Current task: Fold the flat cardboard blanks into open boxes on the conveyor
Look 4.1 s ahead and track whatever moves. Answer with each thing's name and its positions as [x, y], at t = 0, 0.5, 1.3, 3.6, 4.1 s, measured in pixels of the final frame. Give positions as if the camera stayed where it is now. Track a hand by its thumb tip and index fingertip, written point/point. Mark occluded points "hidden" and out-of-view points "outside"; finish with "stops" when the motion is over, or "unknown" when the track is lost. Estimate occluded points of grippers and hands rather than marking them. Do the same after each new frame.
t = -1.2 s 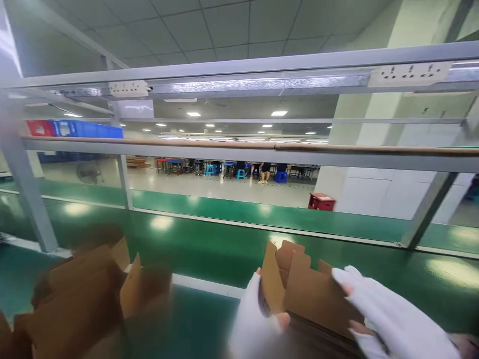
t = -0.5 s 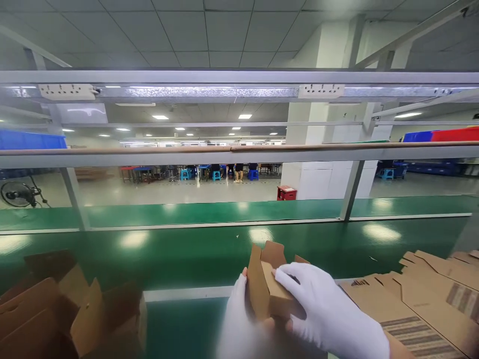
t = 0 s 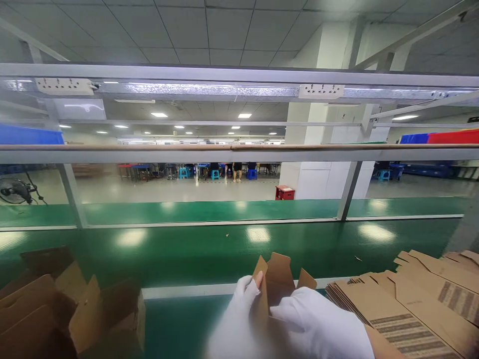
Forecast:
brown cardboard box: [280, 291] [294, 309] [293, 322] [241, 295] [246, 328]
left hand: outside/[263, 276] [282, 346]/[256, 265] outside/[280, 308] [266, 277]/[269, 274] [237, 293]/[242, 298]
right hand: [278, 343]/[280, 334] [308, 265]/[291, 257] [294, 292]/[278, 257] [247, 293]/[241, 290] [250, 285]/[248, 281]

